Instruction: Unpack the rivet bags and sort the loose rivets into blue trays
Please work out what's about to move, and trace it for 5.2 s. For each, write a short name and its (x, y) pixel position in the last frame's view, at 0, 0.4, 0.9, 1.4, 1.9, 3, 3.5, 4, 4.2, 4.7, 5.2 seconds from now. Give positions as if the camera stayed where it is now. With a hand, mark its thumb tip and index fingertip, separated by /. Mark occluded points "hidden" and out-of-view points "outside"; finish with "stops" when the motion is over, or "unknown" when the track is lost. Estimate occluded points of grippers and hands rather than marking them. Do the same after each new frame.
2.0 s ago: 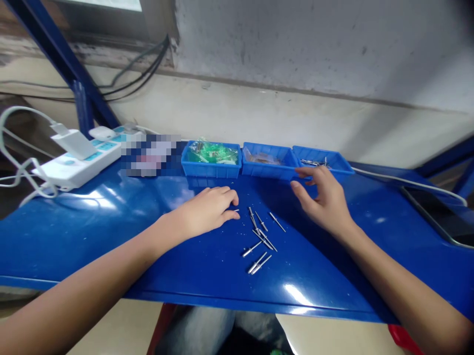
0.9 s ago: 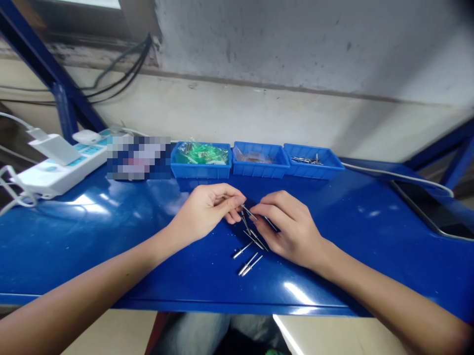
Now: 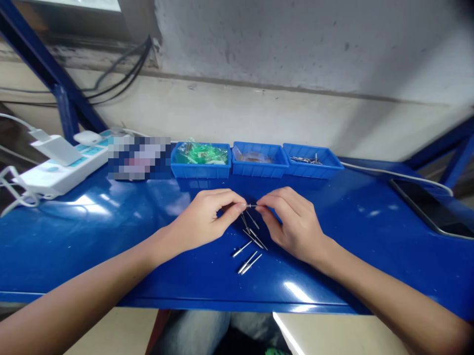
metal rivet: (250, 205) (250, 204) (350, 158) hidden hidden hidden hidden hidden hidden hidden hidden
metal rivet: (257, 238) (257, 238) (257, 238) (240, 224) (250, 206) (350, 161) hidden hidden hidden hidden hidden
metal rivet: hidden hidden hidden hidden (248, 222) (245, 225) (240, 205) (247, 208) (250, 205) (242, 197) (244, 203)
left hand: (244, 207)/(247, 210) (244, 205)/(245, 209) (237, 217)/(239, 221) (230, 217)/(230, 219) (242, 204)/(244, 204) (239, 221)/(247, 224) (234, 204)/(234, 211) (240, 206)/(246, 205) (244, 204)/(249, 203) (234, 192)/(236, 190) (238, 196)/(241, 193)
right hand: (261, 211)/(258, 208) (262, 214)/(258, 209) (338, 158)/(348, 153) (272, 192)/(270, 181) (257, 213)/(255, 209) (354, 166)/(339, 169) (305, 175)/(299, 183) (272, 206)/(264, 213) (272, 210)/(271, 219) (249, 206)/(245, 203) (251, 206)/(248, 207)

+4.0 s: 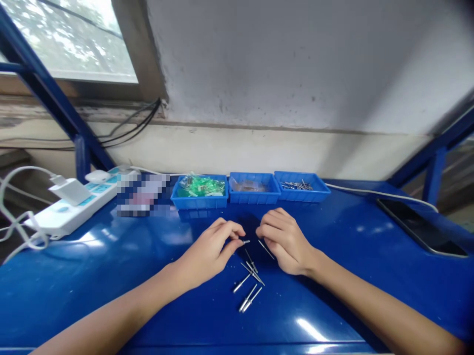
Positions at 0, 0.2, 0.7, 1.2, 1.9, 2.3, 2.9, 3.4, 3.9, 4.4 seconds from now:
metal rivet: (244, 242) (247, 239) (239, 231) (242, 237) (245, 231) (342, 195) hidden hidden hidden hidden
metal rivet: (256, 274) (256, 274) (256, 274) (256, 274) (256, 274) (256, 274) (252, 265) (246, 237) (247, 232) (249, 233)
left hand: (239, 240)/(244, 237) (242, 237)/(247, 235) (233, 225)/(235, 223) (237, 229)/(239, 226) (232, 226)/(237, 235) (252, 263)/(249, 259) (246, 260)/(244, 265) (240, 238)/(240, 240) (240, 234)/(240, 241) (240, 233)/(239, 243)
right hand: (267, 239)/(261, 245) (268, 242)/(268, 251) (247, 239)/(243, 236) (248, 239)/(246, 239) (251, 235)/(249, 235) (338, 198)/(332, 196) (297, 198)/(296, 199) (251, 241)/(251, 240) (254, 240)/(252, 236) (253, 242)/(251, 235)

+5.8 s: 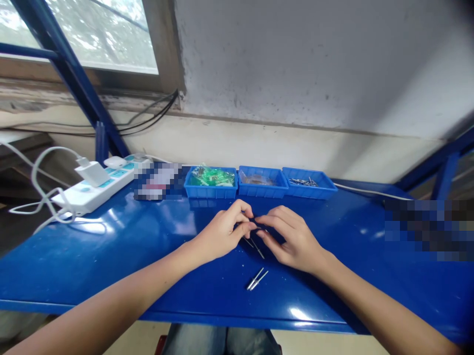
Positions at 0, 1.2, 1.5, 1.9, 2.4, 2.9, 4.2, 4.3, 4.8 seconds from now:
metal rivet: (253, 227) (259, 221) (259, 224) (333, 178) hidden hidden hidden hidden hidden
metal rivet: (249, 243) (249, 243) (249, 243) (246, 242) (254, 224) (253, 222) hidden hidden hidden
metal rivet: (257, 248) (257, 248) (257, 248) (257, 248) (257, 248) (257, 248) (259, 234) (260, 227) (255, 226)
left hand: (252, 224)/(250, 221) (250, 219)/(251, 221) (249, 219)/(251, 223) (239, 239)/(239, 239) (246, 222)/(247, 227) (250, 224)/(251, 223) (249, 230)/(250, 235) (248, 224)/(250, 229) (247, 219)/(250, 223)
right hand: (261, 234)/(255, 226) (268, 221)/(266, 221) (270, 222)/(266, 221) (345, 181)/(338, 181) (260, 228)/(258, 219) (261, 224)/(260, 227) (315, 190)/(320, 184) (295, 199)/(295, 191) (261, 227)/(259, 226)

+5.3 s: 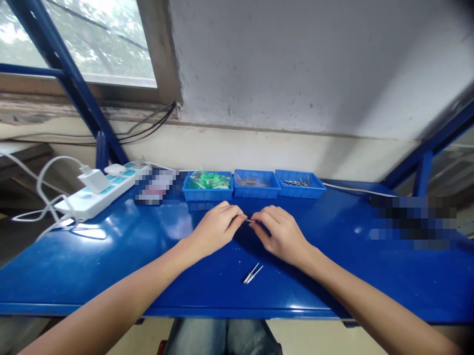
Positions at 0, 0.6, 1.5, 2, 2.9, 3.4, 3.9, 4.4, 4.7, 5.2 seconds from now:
metal rivet: (250, 221) (318, 180) hidden hidden hidden hidden hidden hidden hidden hidden
metal rivet: (251, 272) (251, 272) (245, 232) (251, 220) hidden hidden hidden hidden hidden hidden
metal rivet: (254, 274) (254, 274) (254, 274) (254, 274) (248, 242) (245, 223) (247, 220) (305, 174) hidden hidden
metal rivet: (267, 235) (267, 235) (267, 235) (267, 235) (267, 235) (267, 235) (267, 235) (267, 235) (265, 231) (254, 213)
left hand: (244, 216)/(242, 223) (260, 269)/(254, 256) (239, 231)/(240, 233) (246, 221)/(248, 221) (242, 237)/(242, 239) (242, 220)/(238, 228) (240, 215)/(240, 222) (256, 235)/(261, 221) (260, 228)/(260, 232) (250, 210)/(253, 211)
right hand: (253, 225)/(253, 223) (318, 186)/(324, 183) (254, 232)/(249, 222) (257, 221)/(257, 224) (286, 193)/(292, 179) (249, 227)/(250, 225) (250, 226)/(250, 220) (312, 183)/(311, 181) (297, 191)/(296, 189) (259, 220)/(259, 222)

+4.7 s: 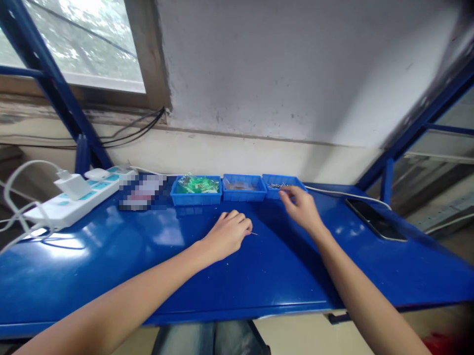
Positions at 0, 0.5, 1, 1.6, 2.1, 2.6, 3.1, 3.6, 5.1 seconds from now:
metal rivet: (253, 233) (242, 216) (234, 252) (238, 228) hidden hidden hidden hidden hidden
blue plastic tray: (244, 187) (244, 187) (244, 187) (244, 187) (244, 187) (244, 187) (255, 195) (242, 196) (243, 199)
blue plastic tray: (283, 186) (283, 186) (283, 186) (283, 186) (284, 184) (287, 193) (289, 193) (280, 192) (282, 196)
clear plastic rivet bags: (240, 185) (240, 185) (240, 185) (240, 185) (240, 185) (240, 185) (254, 191) (241, 193) (257, 222)
pile of loose rivets: (278, 185) (278, 185) (278, 185) (278, 185) (278, 185) (284, 192) (287, 193) (276, 195) (272, 205)
left hand: (248, 231)/(249, 235) (239, 213)/(241, 214) (242, 244)/(241, 239) (235, 218)/(236, 224) (244, 221)/(247, 226) (245, 218)/(248, 219) (267, 210)/(255, 203) (244, 205)/(246, 201) (253, 209)/(254, 196)
right hand: (282, 194)/(281, 192) (247, 222)/(248, 225) (253, 217)/(251, 222) (241, 233)/(242, 234) (273, 188)/(281, 179) (294, 188)/(298, 203) (307, 192)/(306, 197) (298, 185)/(299, 188) (289, 206)/(287, 195)

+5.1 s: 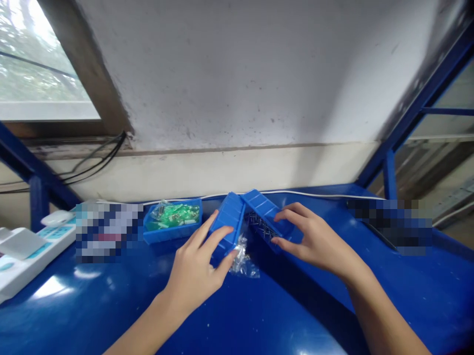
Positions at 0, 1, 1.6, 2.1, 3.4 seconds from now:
blue plastic tray: (226, 227) (201, 217) (223, 197) (230, 197) (230, 206)
blue plastic tray: (270, 219) (257, 203) (266, 213) (299, 203) (273, 200)
pile of loose rivets: (262, 226) (265, 244) stops
left hand: (230, 250)/(231, 232) (200, 235)/(190, 216) (215, 190)/(211, 181) (223, 178)/(215, 175) (239, 215)/(249, 208)
right hand: (276, 238)/(273, 222) (282, 211)/(269, 193) (294, 222)/(279, 203) (319, 198)/(326, 194) (290, 197)/(290, 194)

